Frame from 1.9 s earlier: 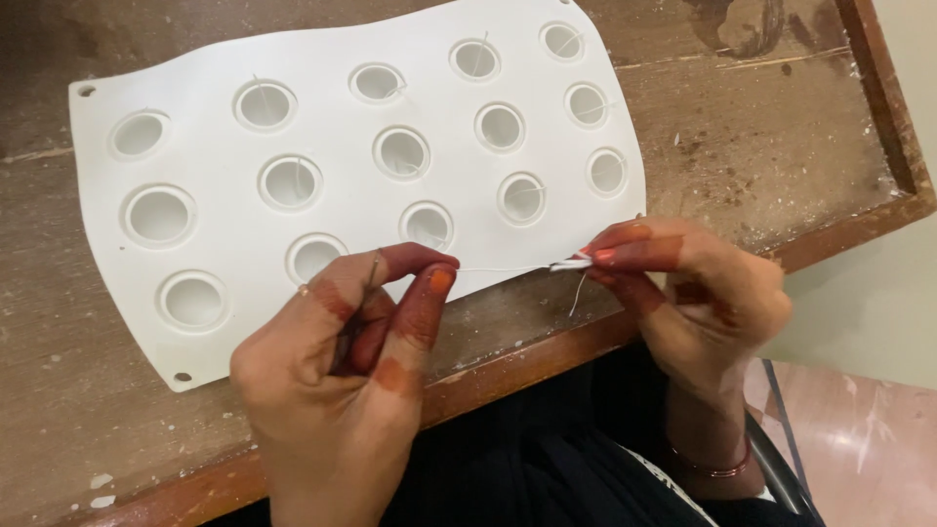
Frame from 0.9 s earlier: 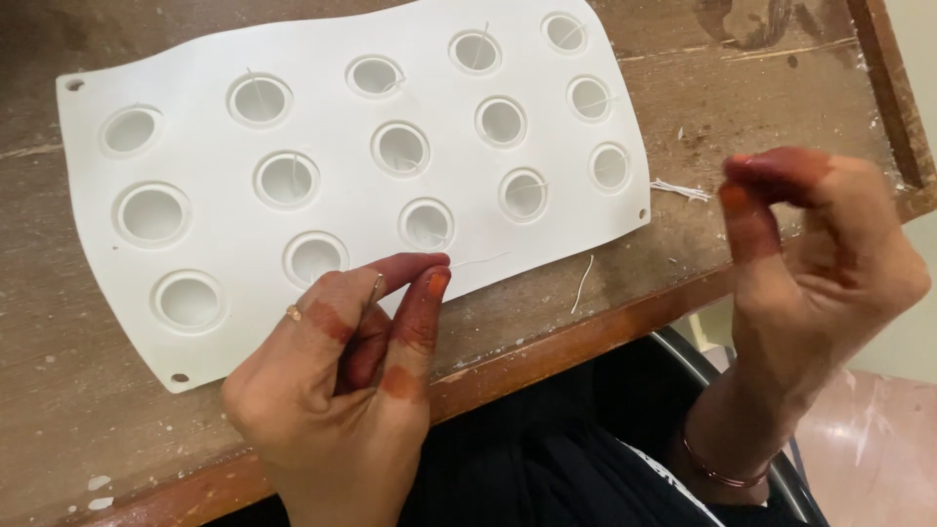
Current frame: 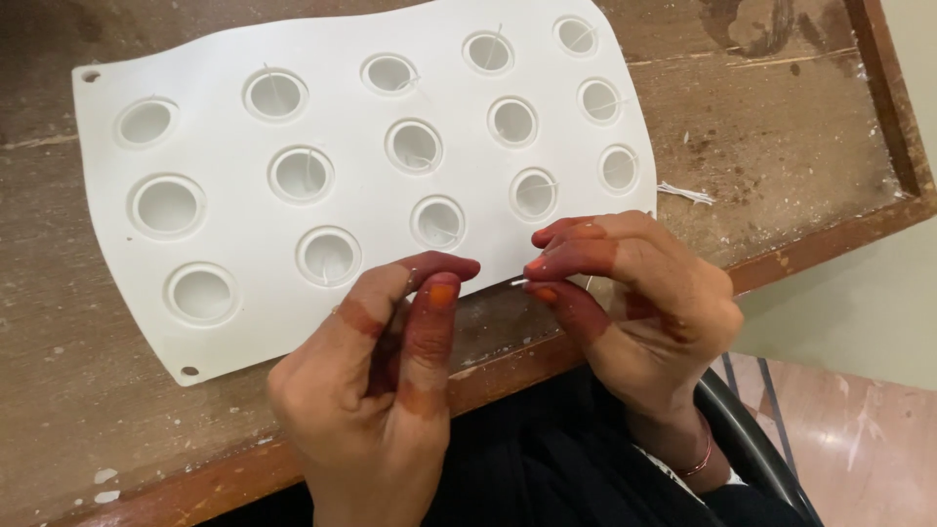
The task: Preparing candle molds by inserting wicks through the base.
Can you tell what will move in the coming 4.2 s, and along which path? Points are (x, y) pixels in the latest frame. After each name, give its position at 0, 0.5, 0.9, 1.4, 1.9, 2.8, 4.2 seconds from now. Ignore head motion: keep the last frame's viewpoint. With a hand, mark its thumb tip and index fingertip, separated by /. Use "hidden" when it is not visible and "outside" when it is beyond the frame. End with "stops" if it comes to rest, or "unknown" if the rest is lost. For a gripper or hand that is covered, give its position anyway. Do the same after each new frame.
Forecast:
long metal needle: (408, 281) (447, 286) (428, 278) (464, 262) (496, 281) (506, 286) hidden
short white wick: (521, 281) (528, 290) (533, 275) (537, 264) (522, 263) (523, 269) (552, 284)
left hand: (460, 278)/(454, 264) (500, 299)/(479, 277) (491, 300)/(485, 279) (455, 289)/(483, 282) (487, 299)/(512, 296) (498, 303)/(520, 300) (511, 309)/(495, 270)
right hand: (526, 282)/(550, 254) (515, 292)/(539, 266) (538, 272)/(551, 252) (549, 260)/(554, 255) (532, 259)/(539, 251) (531, 267)/(538, 264) (533, 296)/(531, 286)

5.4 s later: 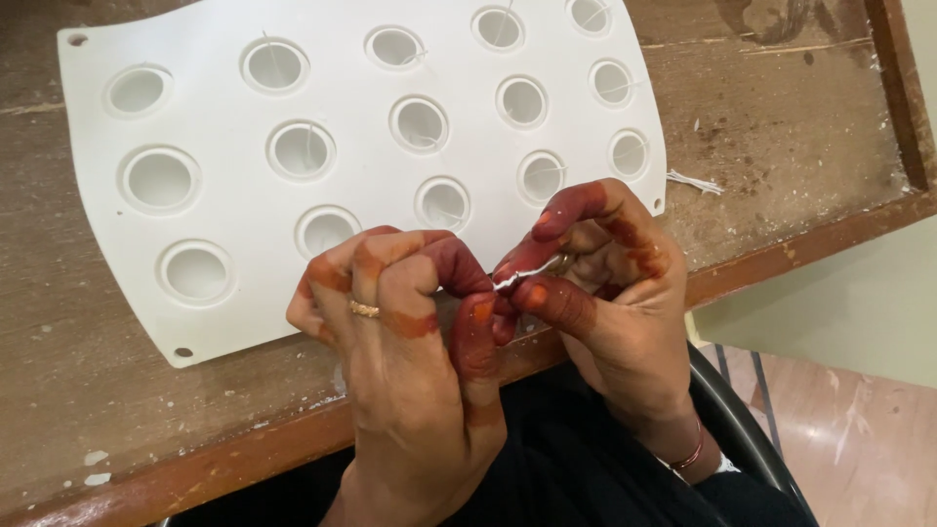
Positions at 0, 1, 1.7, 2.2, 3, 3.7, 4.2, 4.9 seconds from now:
long metal needle: hidden hidden hidden hidden (500, 274) (416, 251) (408, 261) (560, 192)
short white wick: (524, 274) (500, 272) (529, 266) (496, 320) (520, 351) (513, 320) (545, 309) hidden
left hand: (493, 292)/(458, 257) (511, 291)/(483, 262) (407, 278)/(390, 255) (478, 283)/(522, 304) (484, 273)/(508, 273) (455, 286)/(442, 262) (451, 287)/(435, 263) (177, 277)/(52, 224)
right hand: (526, 285)/(545, 222) (529, 280)/(543, 275) (555, 257)/(569, 266) (531, 301)/(550, 321) (567, 333)/(593, 298) (488, 384)/(532, 283) (499, 310)/(530, 287) (630, 228)/(646, 216)

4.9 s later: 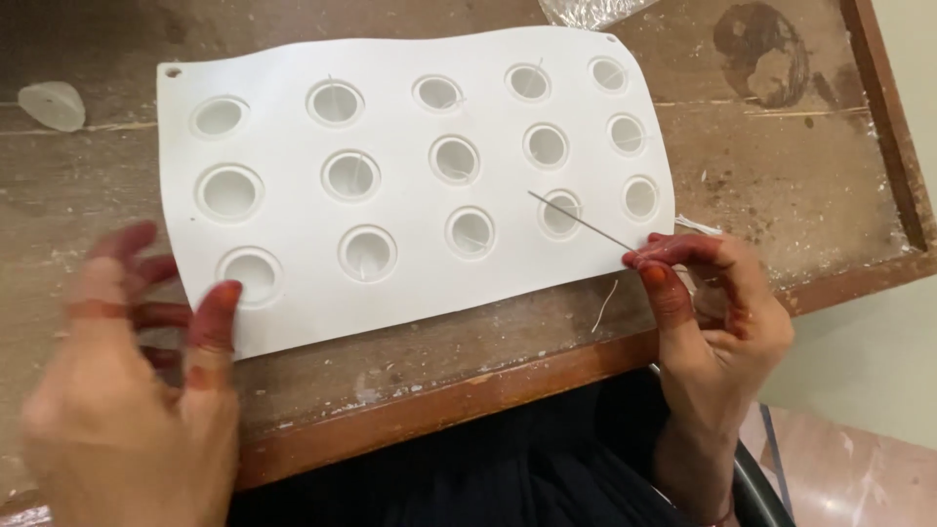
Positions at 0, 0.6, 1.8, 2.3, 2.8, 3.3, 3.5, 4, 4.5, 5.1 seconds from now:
white silicone mold: (417, 179) (439, 197) (476, 196) (502, 161) (506, 176) (502, 175) (502, 178) (502, 178) (508, 180) (503, 188)
long metal needle: (583, 222) (686, 147) (712, 233) (781, 306) (579, 342) (571, 340) (571, 341) (562, 344) (552, 327) (555, 325)
short white wick: hidden hidden hidden hidden (683, 375) (671, 375) (666, 373) (654, 375) (628, 352) hidden
left hand: (232, 284)/(134, 233) (331, 327)/(282, 288) (422, 371)/(374, 335) (367, 240)/(409, 255) (427, 278)/(457, 281) (431, 283)/(461, 275) (433, 286)/(462, 278) (444, 300)/(466, 279) (470, 316)/(468, 294) (371, 280)/(444, 283)
right hand: (649, 259)/(665, 248) (733, 187)/(747, 175) (785, 276)/(805, 280) (819, 346)/(836, 330) (717, 375)/(751, 361) (703, 373)/(737, 362) (698, 361)/(734, 353) (676, 404)/(712, 362) (643, 348)/(683, 337) (625, 340)/(654, 345)

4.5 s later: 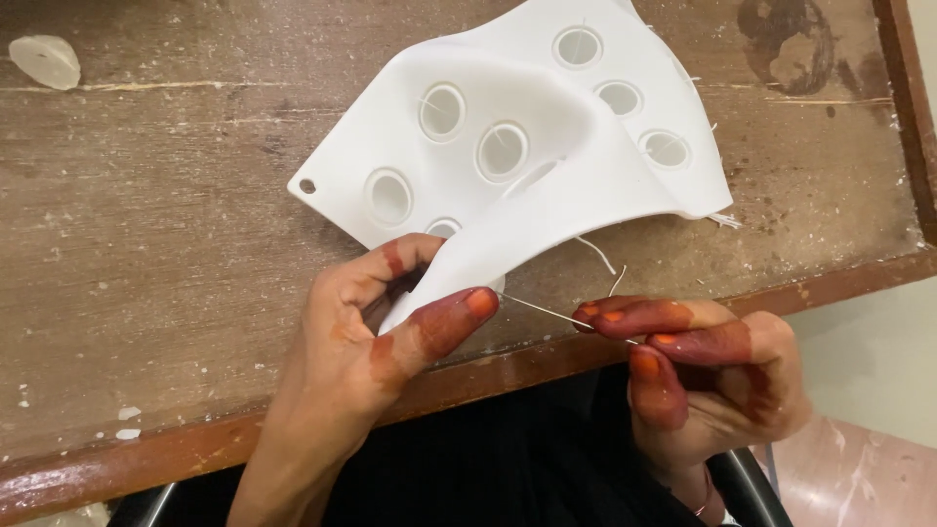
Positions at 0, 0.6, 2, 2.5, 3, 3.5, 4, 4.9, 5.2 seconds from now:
white silicone mold: (524, 158) (521, 166) (525, 184) (517, 179) (496, 191) (476, 199) (467, 196) stops
long metal needle: (556, 315) (558, 313) (419, 280) (373, 278) (394, 285) (414, 292) (431, 297) (448, 287) (462, 281)
left hand: (477, 301)/(470, 278) (372, 259)/(447, 265) (472, 302)/(456, 260) (422, 280)/(414, 234) (409, 300)/(422, 248) (418, 313)/(391, 284) (421, 365)/(387, 275) (423, 358)/(376, 264) (424, 360)/(377, 266)
right hand: (651, 339)/(691, 329) (629, 330)/(657, 336) (529, 345)/(550, 320) (537, 353)/(567, 342) (484, 350)/(508, 321) (431, 334)/(427, 290) (423, 319)/(418, 284) (446, 296)/(444, 278) (453, 292)/(458, 276)

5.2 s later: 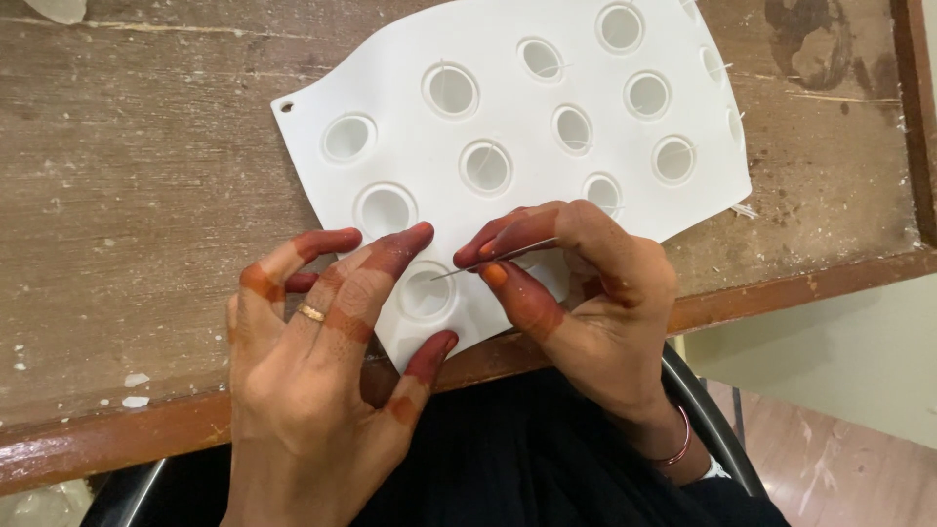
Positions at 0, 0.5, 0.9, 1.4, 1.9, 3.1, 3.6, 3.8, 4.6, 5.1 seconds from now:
long metal needle: (501, 258) (563, 224) (588, 213) (590, 212) (594, 212) (594, 215) (595, 212) (615, 208) (279, 392) (338, 240)
left hand: (451, 337)/(417, 235) (440, 321)/(433, 264) (440, 273)/(434, 275) (423, 261)/(427, 259) (417, 273)/(417, 264) (414, 267)/(423, 245) (395, 281)/(405, 266) (361, 273)/(361, 277) (450, 399)/(389, 356) (207, 166)/(258, 197)
right hand: (490, 268)/(497, 252) (558, 228)/(567, 224) (584, 222)/(595, 215) (585, 219)/(597, 216) (591, 216)/(601, 213) (591, 222)/(600, 219) (594, 219)/(603, 216) (621, 216)/(624, 213) (706, 242)/(705, 208) (742, 106)/(768, 23)

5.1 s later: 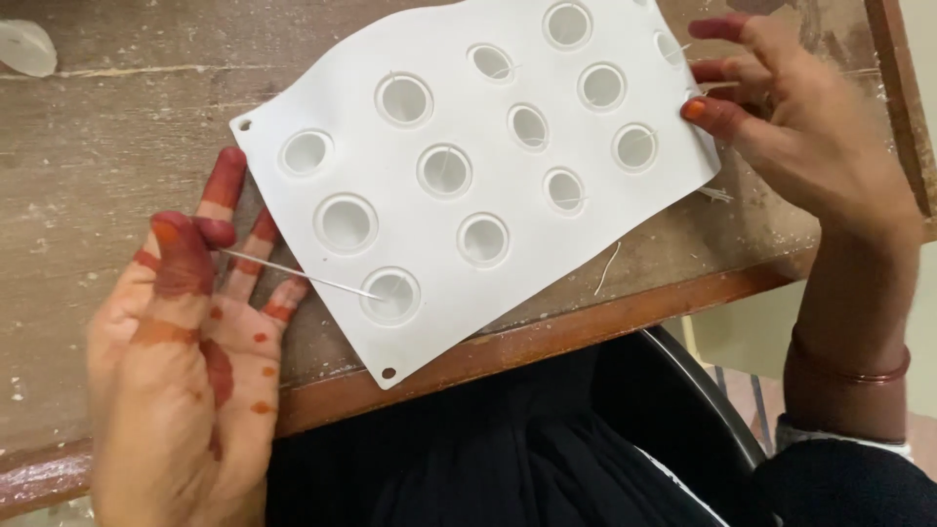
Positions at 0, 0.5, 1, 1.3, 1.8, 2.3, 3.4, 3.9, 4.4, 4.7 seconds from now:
white silicone mold: (480, 167) (455, 111) (456, 124) stops
long metal needle: (296, 272) (203, 103) (342, 294) hidden hidden hidden hidden hidden hidden hidden
bundle of white wicks: (714, 193) (714, 193) (691, 186) (637, 229) (569, 271) (548, 269) (679, 214) stops
short white wick: hidden hidden hidden hidden hidden hidden (498, 254) (589, 263) (573, 304) (563, 329)
left hand: (158, 219)/(219, 239) (46, 77)/(129, 101) (143, 230)/(229, 205) (460, 242)/(478, 203) (506, 267)/(527, 253) (534, 295)/(522, 260) (469, 257)/(455, 239) (571, 308)/(550, 315) (600, 329)/(542, 279) (554, 299)/(526, 271)
right hand: (695, 101)/(709, 20) (697, 111)/outside (696, 194)/(702, 177) (650, 236)/(647, 218) (582, 269)/(587, 229) (559, 279)/(571, 230) (671, 213)/(687, 195) (589, 269)/(564, 259) (563, 285)/(551, 258) (544, 305)/(550, 268)

